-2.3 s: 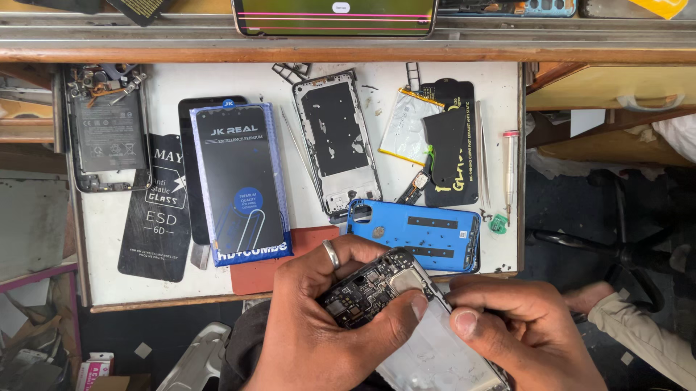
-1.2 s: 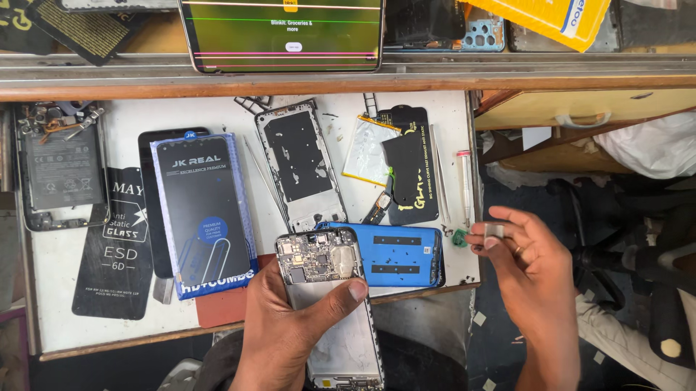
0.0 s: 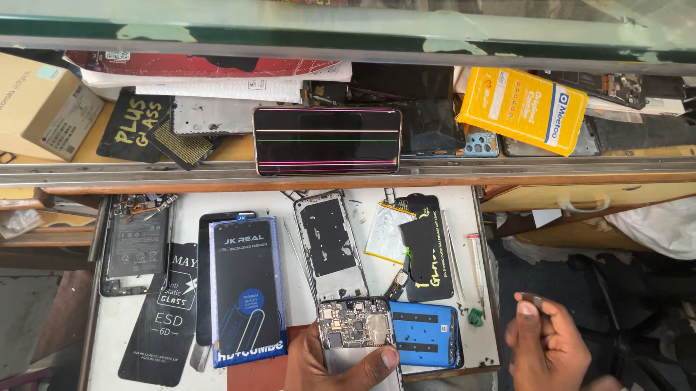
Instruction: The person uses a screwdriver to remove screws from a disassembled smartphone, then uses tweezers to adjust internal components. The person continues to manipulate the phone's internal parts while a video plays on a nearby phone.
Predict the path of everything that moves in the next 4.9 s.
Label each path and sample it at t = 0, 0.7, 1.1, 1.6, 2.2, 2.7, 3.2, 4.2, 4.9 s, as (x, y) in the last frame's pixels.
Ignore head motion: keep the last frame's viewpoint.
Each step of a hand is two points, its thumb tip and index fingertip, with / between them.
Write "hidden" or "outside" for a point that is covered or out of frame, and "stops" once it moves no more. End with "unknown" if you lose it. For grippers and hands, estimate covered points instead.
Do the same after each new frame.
opened smartphone chassis with exposed circuit board: (361, 364) (354, 365) (351, 364) (356, 368) (356, 370) (359, 375) (352, 381) outside outside
small flat metal piece: (532, 300) (487, 289) (479, 301) (468, 305) stops
metal tweezers: (452, 255) (452, 255) (452, 255) (452, 255) (452, 255) (452, 255) (502, 259) outside outside
left hand: (390, 350)/(374, 310) (381, 346)/(368, 315) (377, 346)/(366, 317) (382, 348)/(367, 315) (384, 350)/(368, 316) (387, 356)/(369, 319) (380, 363)/(367, 326) outside/(370, 337) (401, 390)/(356, 344)
right hand: (523, 305)/(518, 301) (492, 299)/(490, 290) (479, 312)/(489, 304) (473, 315)/(484, 325) (501, 274)/(506, 264) (455, 273)/(463, 261) (500, 285)/(491, 262) outside/(473, 381) outside/(492, 388)

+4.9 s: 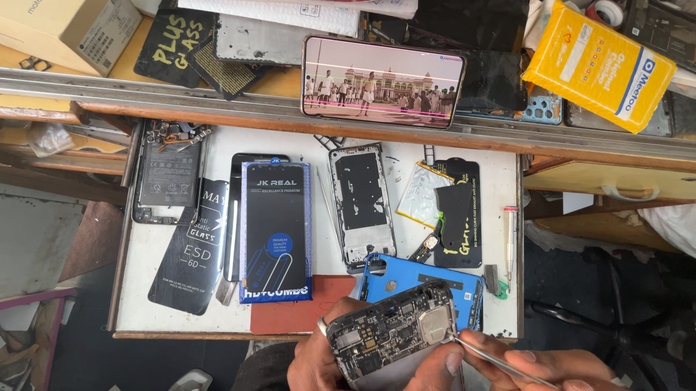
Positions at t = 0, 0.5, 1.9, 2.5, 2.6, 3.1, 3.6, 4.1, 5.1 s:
opened smartphone chassis with exposed circuit board: (408, 369) (413, 370) (409, 369) (409, 370) (410, 369) (405, 361) (376, 333) (343, 310) (420, 318)
metal tweezers: (506, 366) (510, 370) (506, 362) (509, 360) (507, 361) (498, 360) (602, 348) hidden hidden
left hand: (443, 346)/(393, 297) (452, 347)/(417, 323) (446, 344)/(410, 308) (446, 344)/(416, 308) (444, 342)/(414, 300) (441, 338)/(412, 298) (380, 284)/(349, 260) (342, 254)/(335, 251) (439, 265)/(420, 258)
right hand: (578, 375)/(521, 356) (583, 372)/(517, 352) (583, 369)/(525, 347) (586, 360)/(522, 342) (581, 367)/(522, 350) (571, 371)/(525, 351) (626, 338)/(605, 304) (566, 334)/(556, 342) (483, 305)/(479, 311)

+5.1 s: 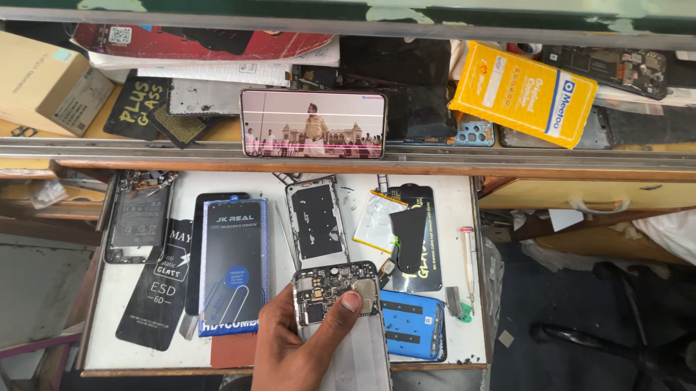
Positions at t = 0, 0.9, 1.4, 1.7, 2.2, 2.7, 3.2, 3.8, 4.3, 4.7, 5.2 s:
opened smartphone chassis with exposed circuit board: (346, 339) (337, 332) (328, 336) (321, 329) (275, 326) (287, 332) (316, 348) (291, 338) (262, 314) (268, 314) (283, 320)
metal tweezers: hidden (532, 279) (426, 259) (411, 251) (394, 251) stops
white precision screwdriver with red cap: (469, 263) (469, 263) (469, 263) (469, 263) (470, 249) (544, 269) (495, 361) (501, 365) (485, 347) outside (377, 390)
left hand: (359, 288)/(353, 282) (350, 287)/(348, 282) (340, 305)/(345, 282) (328, 295)/(327, 293) (245, 263)/(302, 268) (248, 267)/(312, 270) (296, 283)/(355, 297) (250, 260)/(327, 271) (199, 248)/(291, 242) (185, 264)/(286, 236) (177, 279)/(281, 236)
right hand: (479, 332)/(476, 339) (546, 316)/(547, 311) (447, 278)/(457, 271) (457, 276)/(466, 271) (457, 265)/(474, 243) (537, 278)/(581, 248) (496, 364)/(519, 341) (474, 346)/(515, 342) (456, 338)/(457, 330) outside/(334, 372) (345, 381)/(348, 348)

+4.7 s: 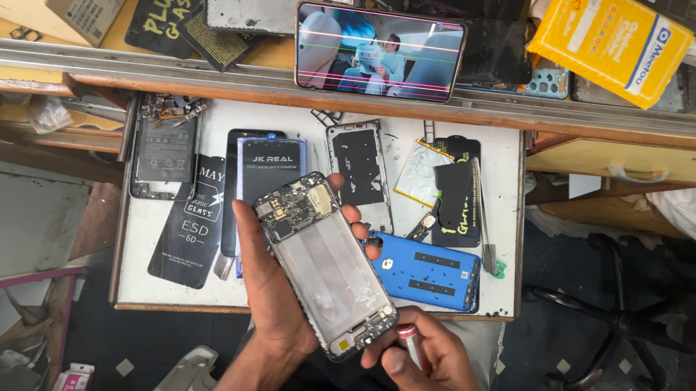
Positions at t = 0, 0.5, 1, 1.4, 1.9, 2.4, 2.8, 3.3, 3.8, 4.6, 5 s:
opened smartphone chassis with exposed circuit board: (324, 266) (328, 272) (446, 312) (422, 347) (437, 374) (441, 378) (430, 367) (411, 357) (401, 331) (414, 335) (416, 339)
white precision screwdriver with red cap: (412, 348) (412, 344) (520, 319) (490, 346) (557, 291) (562, 286) (480, 219) (462, 198) (547, 265) (534, 319) (526, 314)
black loudspeaker module: (423, 227) (423, 227) (423, 227) (423, 227) (423, 227) (423, 227) (423, 227) (423, 232) (502, 243) (443, 296) (442, 296)
left hand: (228, 205)/(339, 180) (222, 223)/(337, 180) (309, 239)/(381, 278) (410, 319)/(429, 337) (438, 363)/(432, 371) (446, 377)/(439, 371) (433, 349)/(447, 344) (415, 331)/(431, 322) (406, 293)/(421, 288) (411, 291)/(429, 279) (411, 302)/(435, 284)
right hand: (387, 350)/(373, 325) (385, 334)/(381, 302) (487, 325)/(480, 291) (455, 352)/(452, 340) (536, 289)/(520, 290) (537, 277)/(521, 273) (453, 241)/(442, 218) (442, 231)/(443, 214) (499, 257)/(517, 258) (470, 317)/(484, 299) (474, 308)/(474, 294)

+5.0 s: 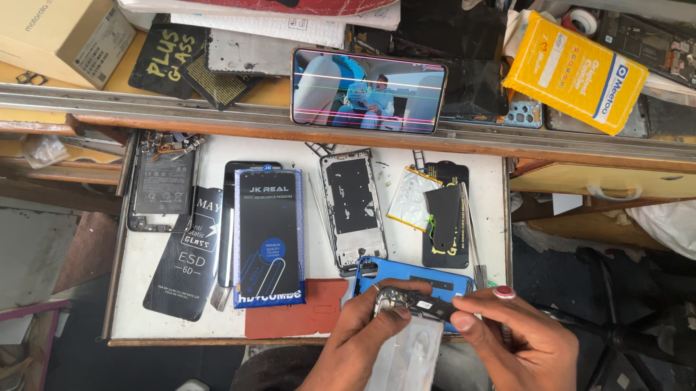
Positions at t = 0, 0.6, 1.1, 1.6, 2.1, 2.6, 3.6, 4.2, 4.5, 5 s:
opened smartphone chassis with exposed circuit board: (407, 348) (410, 351) (410, 352) (417, 355) (422, 351) (423, 349) (418, 346) (388, 325) (362, 325) (356, 328)
white precision screwdriver with red cap: (506, 317) (491, 313) (491, 315) (515, 329) (493, 323) (487, 331) (486, 326) (482, 317) (493, 343) (515, 308)
black loudspeaker module: (432, 307) (419, 311) (416, 306) (424, 313) (427, 315) (428, 319) (427, 312) (392, 289) (364, 273) (355, 270)
left hand: (401, 312)/(423, 294) (428, 326)/(430, 297) (424, 311)/(431, 300) (425, 312)/(433, 306) (409, 301)/(440, 304) (406, 303)/(432, 309) (418, 311)/(432, 302) (393, 294)/(405, 280) (370, 276)/(380, 270) (363, 266)/(361, 291)
right hand: (461, 317)/(461, 303) (449, 319)/(446, 303) (447, 319)/(445, 306) (449, 325)/(458, 307) (451, 321)/(451, 305) (456, 328)/(452, 317) (448, 345)/(445, 316) (455, 317)/(447, 307) (498, 319)/(503, 298) (497, 302)/(543, 287)

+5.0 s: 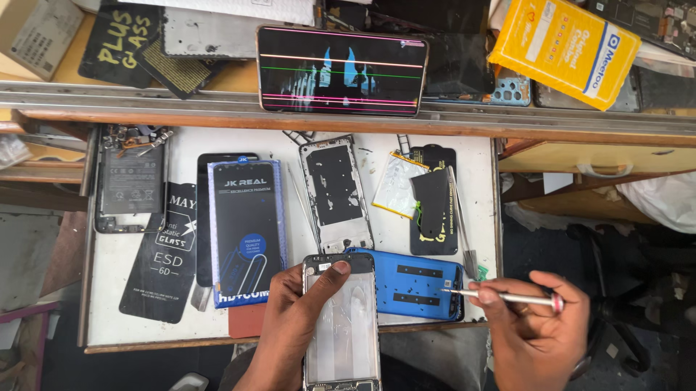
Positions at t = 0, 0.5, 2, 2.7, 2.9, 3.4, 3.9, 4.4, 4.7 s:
opened smartphone chassis with exposed circuit board: (341, 326) (349, 325) (360, 333) (359, 332) (359, 332) (360, 333) (359, 311) (363, 281) (364, 288)
white precision screwdriver with red cap: (506, 296) (495, 291) (497, 286) (484, 287) (483, 286) (486, 284) (507, 295) (520, 273) (513, 279)
black loudspeaker module: (340, 264) (350, 263) (362, 271) (360, 268) (359, 269) (361, 267) (359, 268) (362, 264) (365, 272)
left hand: (347, 261)/(346, 286) (354, 266)/(360, 282) (369, 274)/(376, 294) (365, 268)/(375, 288) (365, 269)/(376, 286) (367, 269)/(375, 288) (364, 271)/(370, 269) (364, 270)/(367, 267) (370, 272)/(375, 267)
right hand: (487, 291)/(535, 274) (472, 287)/(511, 269) (476, 280)/(515, 264) (462, 284)/(496, 266) (461, 281)/(495, 266) (463, 280)/(499, 267) (491, 281)/(534, 285) (513, 267)/(527, 287) (514, 253)/(547, 257)

